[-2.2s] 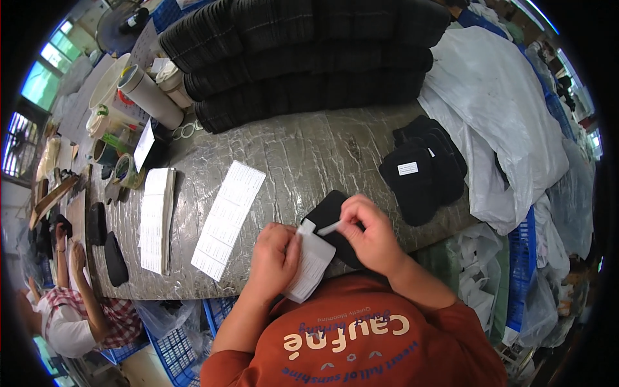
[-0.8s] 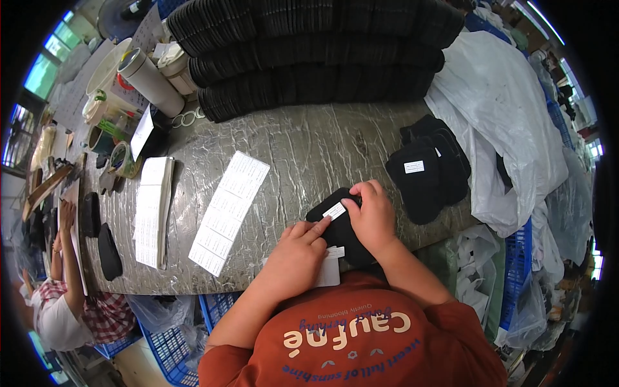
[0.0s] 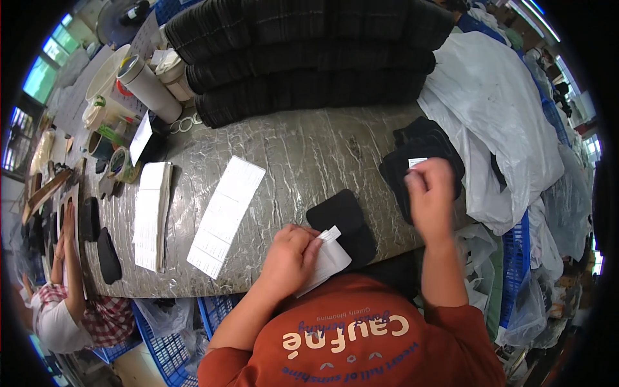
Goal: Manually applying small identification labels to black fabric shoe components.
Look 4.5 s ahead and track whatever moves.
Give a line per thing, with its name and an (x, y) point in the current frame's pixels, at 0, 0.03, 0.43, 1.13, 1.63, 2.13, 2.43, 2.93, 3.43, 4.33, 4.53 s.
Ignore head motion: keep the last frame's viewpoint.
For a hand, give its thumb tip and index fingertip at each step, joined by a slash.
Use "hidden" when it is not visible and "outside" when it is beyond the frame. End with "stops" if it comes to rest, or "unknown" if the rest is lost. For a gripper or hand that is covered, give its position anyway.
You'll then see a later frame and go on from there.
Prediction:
folded white label sheet: (328, 259) (329, 260) (322, 264) (323, 269) (324, 269) (323, 269) (334, 266) (295, 231) (297, 228) (287, 222) (269, 209)
large white plastic bag: (493, 121) (493, 121) (493, 121) (493, 121) (493, 121) (493, 121) (493, 121) (503, 100) (506, 109) (506, 120) (506, 120)
bundle of black fabric pieces: hidden hidden hidden hidden hidden hidden hidden (507, 149) (497, 144) (474, 132) (471, 120)
thin white rubber band: hidden hidden hidden hidden hidden hidden hidden hidden hidden (480, 117) (486, 103)
black fabric shoe piece: (342, 221) (342, 221) (342, 221) (342, 221) (342, 221) (342, 221) (351, 228) (439, 188) stops
small white label: (330, 234) (330, 234) (327, 231) (335, 210) (333, 211) (333, 211) (339, 211) (419, 179) stops
left hand: (318, 246)/(314, 245) (318, 245)/(314, 244) (313, 235)/(297, 252) (327, 255)/(314, 252) (328, 253)/(317, 249) (328, 250)/(318, 245) (322, 246)/(315, 242) (259, 197)/(261, 200) (254, 196)/(255, 204) (249, 190)/(249, 202) (234, 181)/(232, 190)
right hand: (409, 178)/(414, 171) (392, 193)/(396, 185) (334, 230)/(339, 227) (342, 207)/(345, 207) (340, 208)/(343, 207) (341, 207)/(349, 200) (343, 208)/(353, 201) (519, 137)/(531, 137) (498, 125)/(509, 121) (510, 159)/(481, 141) (497, 160)/(467, 126)

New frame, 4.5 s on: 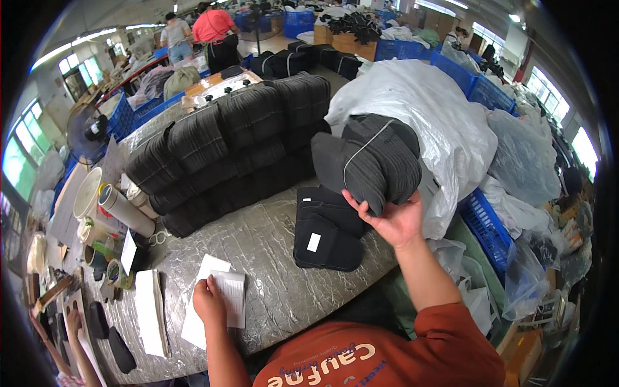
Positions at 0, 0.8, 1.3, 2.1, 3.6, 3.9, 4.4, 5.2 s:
folded white label sheet: (230, 295) (209, 279) stops
bundle of black fabric pieces: (370, 163) (274, 267) (279, 288) (274, 284) (251, 241) (251, 235) (252, 235) (244, 225)
thin white rubber band: (362, 148) (257, 282) (271, 294) (250, 305) hidden (168, 304) stops
left hand: (208, 280)/(209, 288) (241, 284)/(232, 250) (259, 287)/(252, 259) (208, 285)/(204, 285) (232, 282)/(217, 268) (225, 248)/(208, 234) (254, 282)/(236, 249) (255, 282)/(235, 247)
right hand: (405, 182)/(366, 171) (300, 302)/(296, 291) (306, 317)/(256, 263) (287, 309)/(263, 258) (280, 288)/(282, 237) (277, 273)/(283, 221) (278, 287)/(284, 226) (285, 306)/(291, 253)

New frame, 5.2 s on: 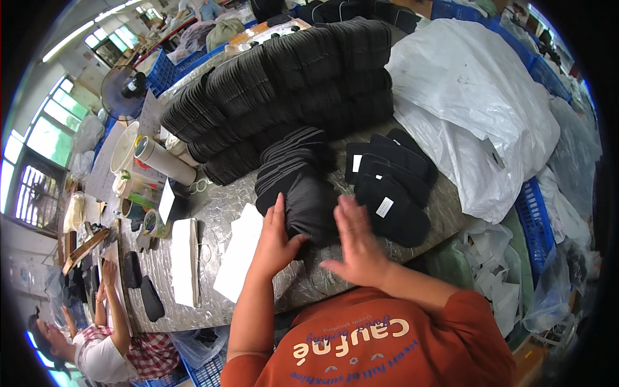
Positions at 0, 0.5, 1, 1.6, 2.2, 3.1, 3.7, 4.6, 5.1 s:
folded white label sheet: (245, 230) (245, 230) (253, 240) (262, 272) (290, 269) (293, 285) (289, 277) (300, 286) (293, 269)
small stack of black fabric pieces: (311, 208) (301, 234) (339, 249) (330, 250) stops
black fabric shoe piece: hidden hidden (330, 252) (306, 232) (306, 232) (306, 232) (306, 232) (329, 244) (391, 199)
small white label: hidden hidden hidden hidden (332, 255) (332, 234) (328, 234) (330, 233) (380, 189)
left hand: (296, 236)/(280, 196) (278, 242)/(308, 239) (268, 243)/(248, 231) (272, 261)/(251, 231) (301, 262)/(297, 260) (326, 283)/(315, 280) (328, 280)/(318, 275) (320, 285)/(311, 284) (312, 260)/(309, 266)
right hand: (324, 265)/(339, 210) (353, 240)/(352, 208) (344, 242)/(338, 206) (294, 279)/(277, 243) (319, 269)/(319, 251) (335, 227)/(336, 226) (334, 228)/(335, 221) (338, 215)/(344, 213) (361, 224)/(364, 218)

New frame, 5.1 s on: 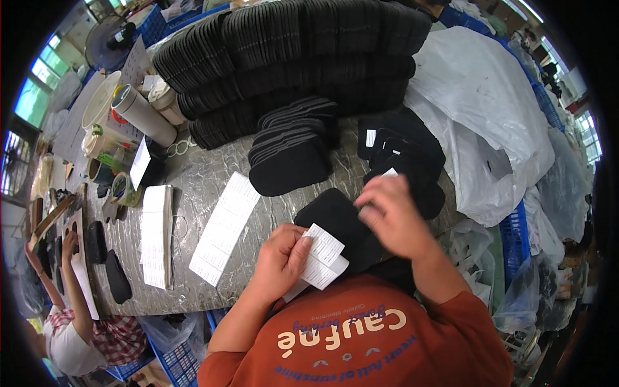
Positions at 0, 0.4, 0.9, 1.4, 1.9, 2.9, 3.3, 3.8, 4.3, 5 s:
folded white label sheet: (322, 257) (320, 273) (321, 270) (325, 267) (324, 277) (322, 276) (322, 275) (324, 273) (325, 276) (321, 273)
black fabric shoe piece: (339, 224) (339, 224) (339, 224) (339, 224) (335, 231) (394, 187) (394, 187) (394, 187) (394, 187) hidden
black fabric shoe piece: hidden hidden hidden hidden hidden (336, 234) (336, 234) (336, 234) (336, 233) (394, 192)
small white label: hidden (331, 214) (328, 217) (327, 216) (331, 215) (382, 175) (382, 175) (382, 175) (382, 175) hidden
small white label: hidden hidden hidden hidden hidden (330, 222) (326, 221) (325, 218) (327, 218) (391, 175)
left hand: (310, 243)/(305, 249) (314, 261)/(306, 261) (320, 262)/(310, 262) (320, 260)/(313, 258) (314, 270)/(310, 268) (316, 269)/(309, 267) (316, 268)/(311, 265) (317, 267)/(314, 261) (312, 271)/(308, 267) (310, 253)/(308, 254)
right hand: (366, 209)/(370, 203) (339, 208)/(343, 209) (335, 209)/(339, 212) (334, 211)/(343, 202) (345, 198)/(353, 197) (335, 216)/(338, 216) (330, 214)/(334, 216) (331, 216)/(339, 200) (337, 205)/(347, 204) (332, 245)/(339, 241)

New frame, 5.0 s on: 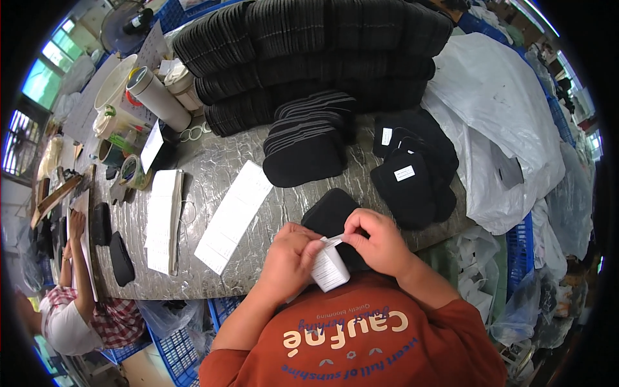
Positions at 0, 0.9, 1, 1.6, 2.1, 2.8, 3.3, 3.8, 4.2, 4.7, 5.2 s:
folded white label sheet: (328, 268) (330, 282) (330, 282) (329, 278) (326, 262) (312, 251) (325, 272) (324, 268) (327, 265) (320, 272) (323, 250)
black fabric shoe piece: (335, 215) (335, 215) (335, 215) (343, 231) (403, 190) (405, 189) (405, 189) (405, 189) (405, 189) (405, 189) hidden
black fabric shoe piece: hidden hidden hidden hidden (342, 230) (342, 230) (342, 230) (342, 230) (342, 230) (353, 228) (405, 191)
small white label: (334, 240) (333, 219) (333, 219) (333, 216) (404, 172) (402, 172) (402, 172) (402, 172) (402, 172) (402, 172) hidden
small white label: hidden hidden hidden hidden hidden (331, 238) (335, 215) (333, 219) (332, 217) (346, 208) (400, 174)
left hand: (319, 247)/(316, 248) (331, 265)/(322, 260) (331, 265)/(322, 259) (325, 265)/(321, 258) (317, 241)/(310, 247) (307, 237)/(297, 244) (323, 271)/(314, 267) (323, 266)/(316, 262) (326, 263)/(319, 258) (317, 260)/(313, 259) (307, 232)/(306, 235)
right hand: (341, 241)/(349, 236) (339, 212)/(343, 211) (339, 212)/(343, 210) (344, 197)/(352, 195) (408, 171)/(416, 164) (327, 247)/(328, 234) (341, 207)/(344, 207) (337, 211)/(339, 211) (336, 211)/(344, 198) (360, 193)/(371, 191) (336, 244)/(341, 237)

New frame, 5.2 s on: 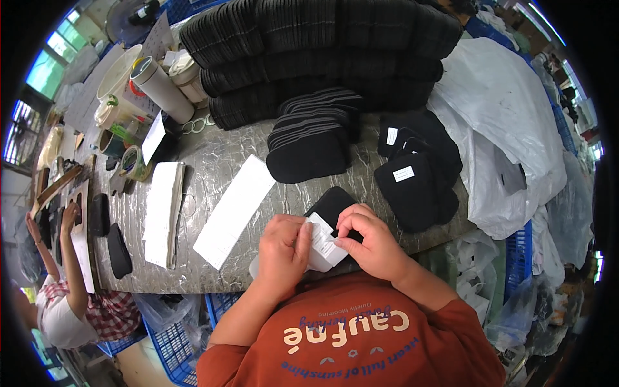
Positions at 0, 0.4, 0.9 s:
folded white label sheet: (324, 248) (323, 272) (324, 268)
small white label: (327, 239) (334, 216) (331, 215)
left hand: (308, 230)/(307, 232) (324, 262)/(316, 260) (325, 260)/(317, 258)
right hand: (337, 242)/(342, 236) (338, 206)/(340, 207) (337, 207)/(340, 206)

